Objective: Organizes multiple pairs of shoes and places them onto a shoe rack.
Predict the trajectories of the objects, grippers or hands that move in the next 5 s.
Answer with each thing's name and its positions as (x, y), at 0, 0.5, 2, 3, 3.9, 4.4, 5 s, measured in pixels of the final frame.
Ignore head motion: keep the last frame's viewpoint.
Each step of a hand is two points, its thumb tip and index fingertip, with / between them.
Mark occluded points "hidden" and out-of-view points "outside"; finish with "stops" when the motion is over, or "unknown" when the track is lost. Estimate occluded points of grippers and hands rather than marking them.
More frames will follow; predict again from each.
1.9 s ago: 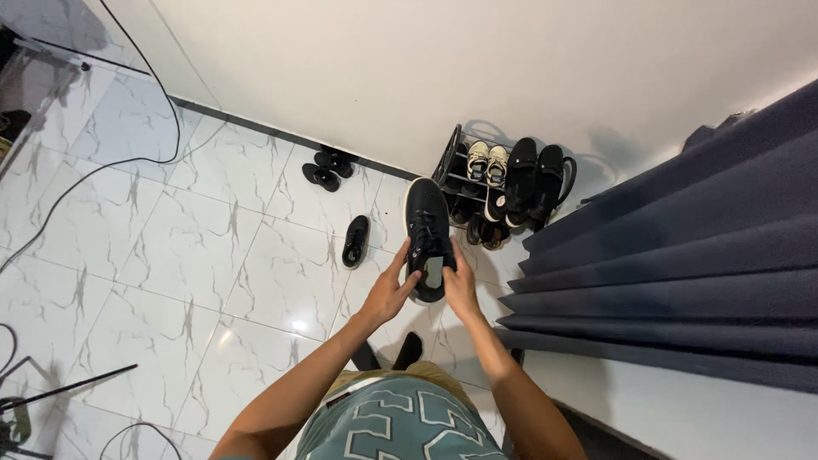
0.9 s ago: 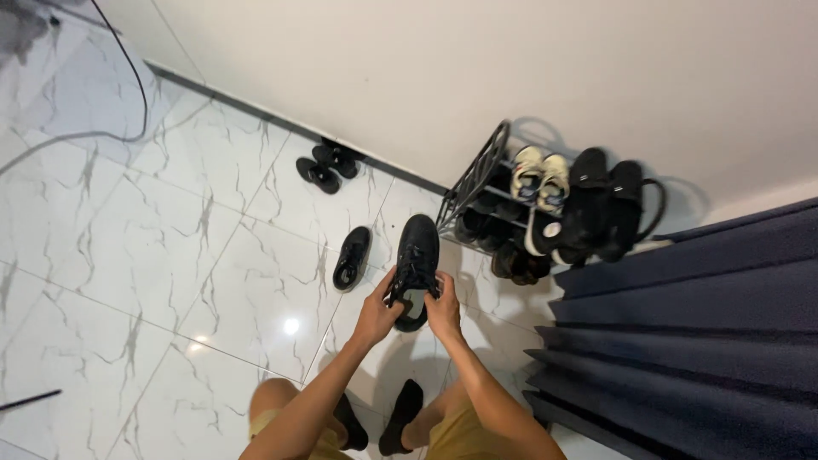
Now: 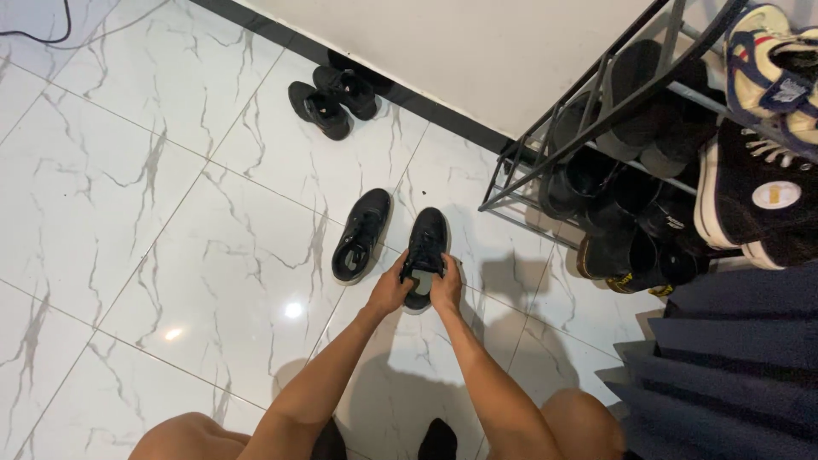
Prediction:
black sneaker with white sole: (362, 236) (362, 236) (348, 237) (361, 280) (377, 255) hidden hidden
left hand: (408, 283)/(404, 248) (407, 279)/(408, 253) (344, 274)/(335, 247) (343, 244)/(332, 215) (331, 203)/(309, 181) (205, 125)/(192, 104) unknown
right hand: (436, 272)/(444, 252) (432, 275)/(442, 256) (362, 261)/(377, 235) (419, 254)/(403, 231) (469, 194)/(447, 199) outside/(632, 63) unknown

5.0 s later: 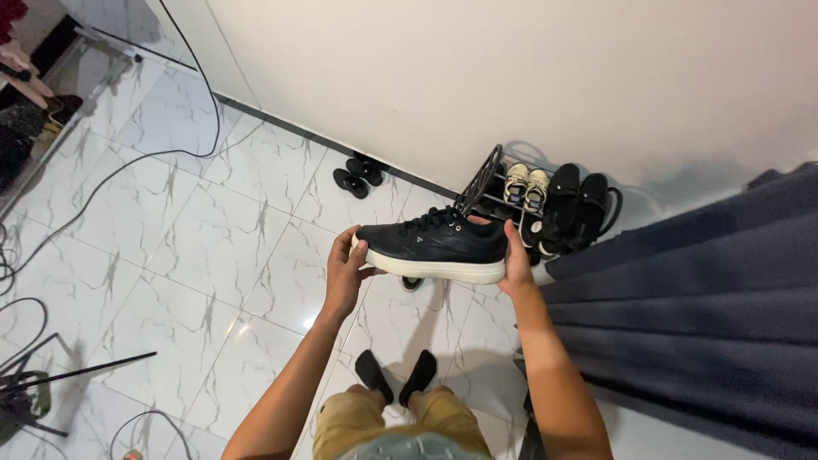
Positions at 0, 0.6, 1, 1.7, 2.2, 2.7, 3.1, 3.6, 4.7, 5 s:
black sneaker with white sole: (432, 247) (435, 242) (439, 240) (442, 238) (443, 223) (441, 224) (443, 242) (428, 287) stops
left hand: (362, 240)/(361, 226) (364, 222)/(360, 202) (379, 213)/(371, 194) (385, 206)/(377, 187) (408, 164)/(403, 147) (429, 161)/(427, 145) (439, 187)/(432, 157) (431, 233)/(423, 199) (438, 235)/(432, 207) (447, 244)/(438, 215)
right hand: (511, 219)/(473, 218) (518, 234)/(482, 220) (520, 237)/(489, 217) (532, 234)/(490, 219) (496, 244)/(479, 217) (460, 259)/(471, 218) (459, 277)/(469, 227) (445, 326)/(455, 265) (447, 237)/(456, 208) (445, 241)/(467, 204)

